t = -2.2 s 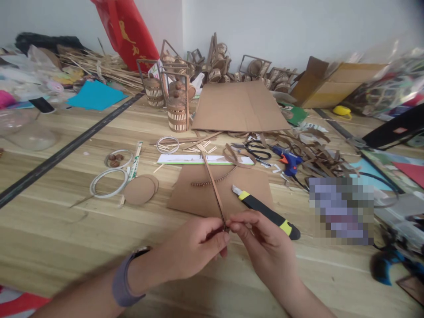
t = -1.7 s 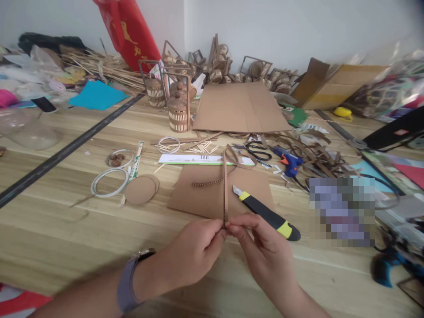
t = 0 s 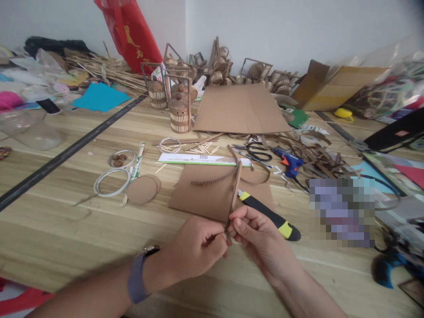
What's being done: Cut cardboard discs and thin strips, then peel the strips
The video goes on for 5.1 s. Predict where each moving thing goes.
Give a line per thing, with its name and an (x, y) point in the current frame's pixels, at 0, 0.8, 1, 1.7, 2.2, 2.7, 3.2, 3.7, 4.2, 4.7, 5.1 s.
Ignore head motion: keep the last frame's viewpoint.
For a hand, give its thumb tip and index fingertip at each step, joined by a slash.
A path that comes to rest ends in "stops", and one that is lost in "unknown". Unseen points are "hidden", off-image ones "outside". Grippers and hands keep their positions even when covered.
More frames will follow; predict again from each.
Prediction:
long thin cardboard strip: (235, 196) (228, 192) (237, 194) (231, 195) (248, 192) (231, 193) (236, 198) (240, 196) (240, 196) (237, 202) (239, 195)
left hand: (222, 238)/(222, 261) (216, 226)/(211, 238) (215, 226)/(210, 238) (218, 226)/(216, 243) (219, 224)/(210, 237) (229, 219)/(225, 238) (232, 228)/(227, 246) (231, 226)/(227, 249) (232, 224)/(231, 243) (233, 231)/(229, 255) (233, 226)/(232, 243)
right hand: (234, 219)/(231, 222) (225, 225)/(222, 231) (226, 224)/(223, 231) (228, 223)/(228, 233) (232, 220)/(230, 227) (232, 225)/(225, 226) (243, 226)/(238, 229) (237, 227)/(232, 229) (233, 230)/(230, 227) (245, 223)/(240, 228) (233, 230)/(230, 229)

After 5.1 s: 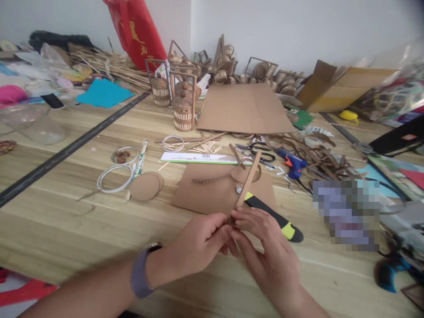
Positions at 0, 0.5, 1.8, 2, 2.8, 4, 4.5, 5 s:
long thin cardboard strip: (243, 194) (237, 203) (241, 199) (245, 201) (238, 201) (236, 204) (234, 202) (232, 204)
left hand: (237, 225)/(235, 242) (238, 236)/(229, 259) (235, 225)/(235, 242) (235, 229)/(230, 254) (241, 230)/(238, 244) (240, 235)/(228, 246) (235, 225)/(236, 246) (236, 229)/(241, 248)
right hand: (236, 229)/(233, 228) (252, 228)/(246, 230) (238, 229)/(234, 229) (245, 229)/(239, 229) (245, 234)/(239, 237) (244, 238)/(241, 243) (240, 236)/(234, 240) (243, 228)/(240, 227)

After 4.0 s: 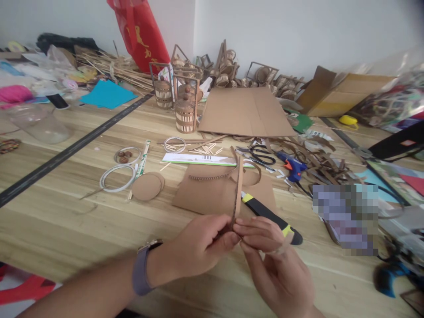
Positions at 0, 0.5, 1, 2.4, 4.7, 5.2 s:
long thin cardboard strip: (237, 205) (235, 203) (233, 205) (234, 204) (246, 201) (241, 199)
left hand: (240, 235)/(228, 246) (236, 226)/(236, 246) (236, 229)/(241, 249) (232, 225)/(233, 246) (230, 221)/(223, 243) (229, 223)/(229, 239)
right hand: (244, 238)/(241, 243) (240, 236)/(235, 241) (244, 229)/(240, 227) (243, 219)/(241, 218) unknown

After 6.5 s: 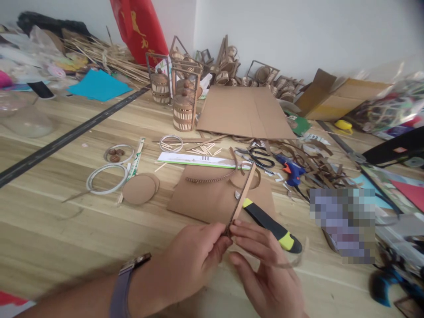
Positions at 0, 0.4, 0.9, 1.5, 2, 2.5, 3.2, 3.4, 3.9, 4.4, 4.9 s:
long thin cardboard strip: (237, 213) (235, 214) (231, 220) (232, 222) (231, 223) (235, 223) (234, 222) (231, 229) (231, 236) stops
left hand: (228, 237)/(222, 254) (227, 240)/(225, 254) (235, 245)/(223, 257) (230, 245)/(222, 259) (238, 250)/(221, 258) (230, 243)/(223, 254) (234, 242)/(220, 255) (236, 247)/(225, 258) (243, 262)/(231, 268) (237, 247)/(226, 260) (240, 255)/(224, 265)
right hand: (235, 247)/(233, 246) (243, 243)/(239, 246) (246, 248)/(245, 252) (245, 245)/(240, 247) (244, 251)/(239, 256) (248, 246)/(246, 250) (239, 246)/(235, 246) (245, 246)/(241, 249) (256, 243)/(247, 248) (245, 245)/(239, 246) (253, 249)/(245, 252)

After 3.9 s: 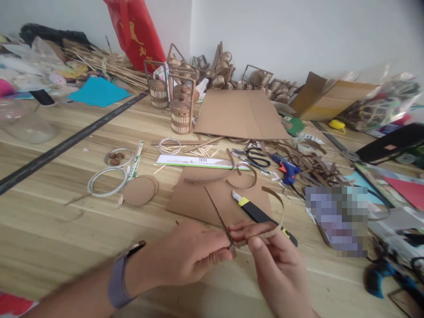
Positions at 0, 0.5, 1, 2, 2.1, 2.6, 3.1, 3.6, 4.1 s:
left hand: (237, 253)/(228, 263) (232, 241)/(223, 256) (235, 248)/(221, 260) (233, 243)/(219, 253) (231, 240)/(220, 252) (232, 254)/(225, 260) (218, 235)/(215, 255) (218, 243)/(207, 261) (220, 238)/(209, 255)
right hand: (249, 237)/(241, 242) (240, 240)/(234, 240) (246, 243)/(240, 246) (238, 249)/(235, 251) (236, 248)/(232, 247) (252, 242)/(241, 246) (234, 247)/(228, 250) (245, 245)/(236, 244) (239, 248)/(234, 248)

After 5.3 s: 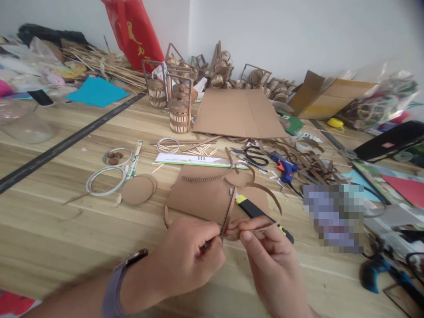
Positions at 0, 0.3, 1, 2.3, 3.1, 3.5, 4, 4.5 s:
long thin cardboard strip: (223, 230) (224, 227) (224, 230) (226, 234) (228, 237) (225, 234) (224, 232) (229, 240)
left hand: (217, 239)/(202, 256) (223, 233)/(217, 249) (223, 241)/(221, 250) (233, 245)/(220, 250) (234, 250)/(222, 257) (227, 241)/(219, 251) (231, 241)/(219, 248) (229, 246)/(221, 256)
right hand: (241, 233)/(239, 232) (239, 241)/(233, 239) (244, 238)/(238, 238) (252, 239)/(246, 241) (250, 247)/(243, 248) (236, 245)/(231, 247) (239, 251)/(238, 253) (248, 249)/(244, 250)

